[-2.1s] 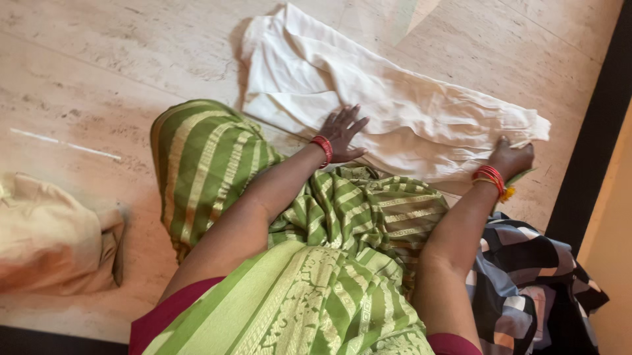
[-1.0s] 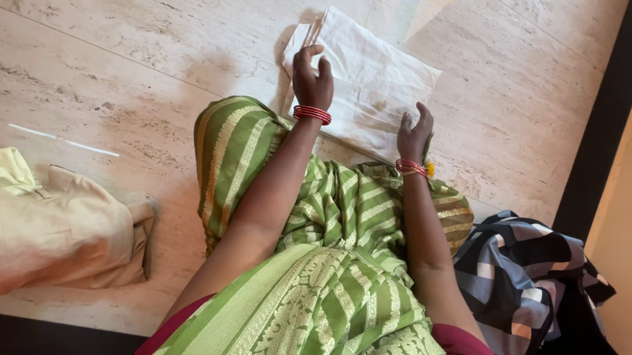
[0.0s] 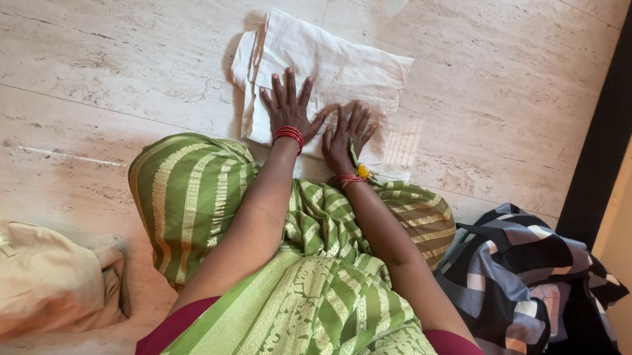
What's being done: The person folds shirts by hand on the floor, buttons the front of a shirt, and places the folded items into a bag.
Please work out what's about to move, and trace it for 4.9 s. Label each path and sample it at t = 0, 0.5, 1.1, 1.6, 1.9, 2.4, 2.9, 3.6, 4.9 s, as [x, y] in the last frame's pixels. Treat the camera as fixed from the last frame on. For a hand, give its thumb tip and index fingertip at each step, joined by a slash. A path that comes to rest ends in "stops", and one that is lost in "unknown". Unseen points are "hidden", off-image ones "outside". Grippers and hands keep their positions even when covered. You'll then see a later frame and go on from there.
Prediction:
white collared shirt: [324, 89] [324, 89] [326, 82] [328, 87] [327, 86] [327, 86] [323, 76] stops
left hand: [325, 112]/[308, 75] [325, 112]/[310, 74] [275, 94]/[253, 71] [270, 101]/[265, 89] [265, 96]/[262, 83] [262, 91]/[254, 84] [321, 88]/[302, 55] [315, 85]/[300, 52] [314, 80]/[301, 49]
right hand: [326, 130]/[339, 104] [332, 114]/[359, 94] [332, 113]/[360, 93] [331, 113]/[357, 92] [331, 113]/[358, 93] [331, 113]/[359, 94] [332, 111]/[360, 90] [371, 73]/[401, 62] [325, 107]/[353, 82]

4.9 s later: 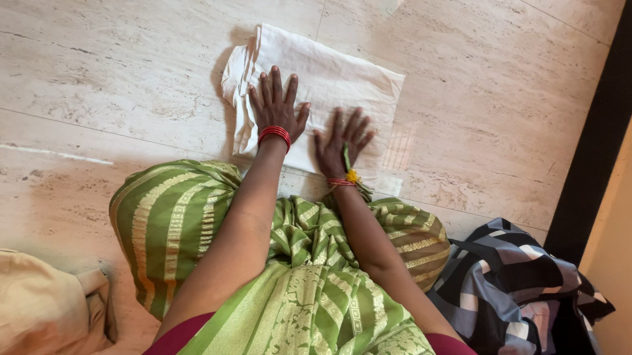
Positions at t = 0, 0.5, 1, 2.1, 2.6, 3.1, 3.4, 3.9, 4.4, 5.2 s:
white collared shirt: [314, 101] [314, 101] [314, 101] [327, 113] [325, 106] [324, 108] [328, 103] [326, 104] [331, 104] [324, 139]
left hand: [306, 104]/[293, 74] [308, 103]/[294, 72] [364, 103]/[355, 69] [287, 107]/[259, 84] [272, 115]/[262, 116] [266, 128]/[258, 126] [277, 131]/[268, 129] [269, 137]/[293, 101] [302, 140]/[297, 126] [290, 122]/[280, 113]
right hand: [316, 129]/[343, 106] [325, 128]/[353, 108] [322, 131]/[352, 110] [352, 130]/[370, 102] [311, 165]/[335, 137] [310, 168]/[313, 149] [342, 150]/[338, 137] [348, 155]/[343, 139] [369, 154]/[363, 140] [371, 132]/[385, 130]

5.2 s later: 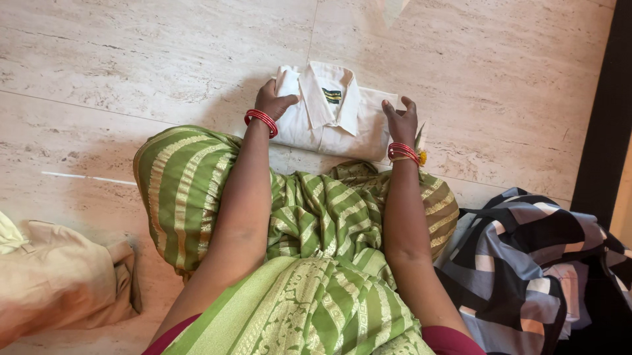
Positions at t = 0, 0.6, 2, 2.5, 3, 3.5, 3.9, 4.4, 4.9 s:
left hand: [297, 97]/[287, 89] [286, 107]/[275, 90] [325, 115]/[299, 84] [327, 113]/[299, 82] [326, 112]/[298, 81] [325, 112]/[298, 80] [329, 116]/[299, 81] stops
right hand: [385, 104]/[402, 101] [382, 108]/[392, 99] [332, 117]/[354, 90] [334, 116]/[355, 89] [334, 115]/[355, 87] [333, 114]/[354, 86] [338, 106]/[358, 82] [337, 100]/[363, 78] [325, 118]/[359, 100]

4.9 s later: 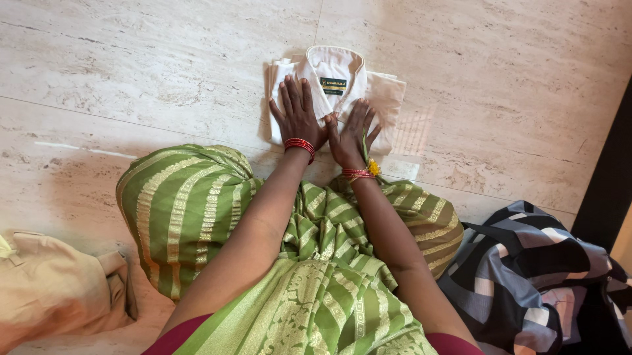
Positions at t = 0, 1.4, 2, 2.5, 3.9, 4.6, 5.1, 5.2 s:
white collared shirt: [335, 104] [335, 104] [335, 104] [335, 104] [341, 100] [343, 114] [324, 119] [321, 119]
left hand: [334, 115]/[300, 78] [299, 105]/[296, 75] [296, 81]/[284, 57] [271, 100]/[252, 75] [335, 125]/[305, 94] [317, 117]/[277, 97] [287, 102]/[268, 92] [278, 106]/[272, 96]
right hand: [328, 118]/[362, 101] [301, 151]/[320, 107] [302, 154]/[321, 108] [305, 154]/[326, 110] [369, 118]/[400, 110] [370, 131]/[374, 127] [357, 134]/[360, 126] [355, 136]/[364, 127]

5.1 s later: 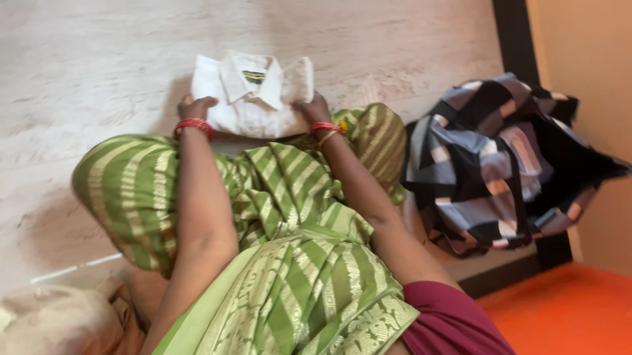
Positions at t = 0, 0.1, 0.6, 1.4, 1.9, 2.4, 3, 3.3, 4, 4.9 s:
white collared shirt: [253, 97] [243, 94] [450, 135] [555, 195] [545, 181] [535, 195] [526, 197] [539, 168] hidden hidden
beige trousers: [64, 323] [64, 323] [64, 323] [64, 323] [64, 323] [64, 323] [64, 323] [64, 323] [64, 323] [108, 347]
black and grey checkered bag: [504, 163] [504, 163] [504, 163] [504, 163] [544, 197] [516, 195] [510, 179] stops
left hand: [217, 94]/[198, 91] [203, 97]/[196, 90] [375, 133]/[370, 91] [486, 171]/[487, 158] [486, 185]/[491, 179] [470, 191]/[469, 186] [522, 217]/[533, 220] [437, 166]/[443, 154] [168, 213]/[168, 210] [155, 318]/[151, 314]
right hand: [293, 102]/[294, 94] [288, 103]/[295, 93] [489, 185]/[492, 177] [560, 204]/[603, 192] [536, 176]/[536, 173] [525, 196]/[527, 184] [479, 167]/[485, 165] [489, 175]/[499, 160] [408, 176]/[410, 157] [184, 352]/[167, 348]

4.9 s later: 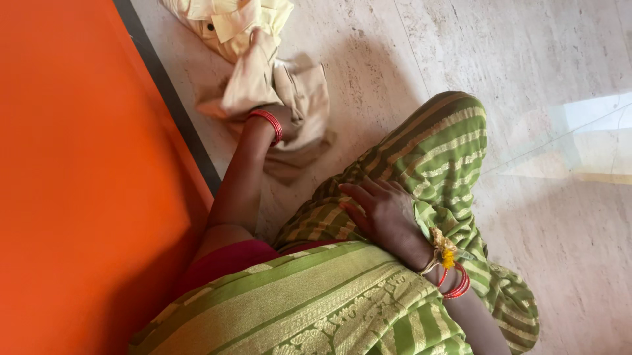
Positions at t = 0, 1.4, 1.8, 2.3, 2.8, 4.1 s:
pale yellow shirt with dark buttons: [235, 22] [590, 158] [587, 219] [623, 244] outside [498, 177]
beige trousers: [276, 108] [292, 138] stops
left hand: [291, 134]/[287, 126] [522, 232]/[534, 229] [531, 189]/[549, 180] [549, 191]/[565, 165] outside [464, 188]/[469, 175]
right hand: [342, 203]/[343, 186] [571, 220]/[585, 207] [578, 246]/[624, 230] outside outside [444, 216]/[457, 206]

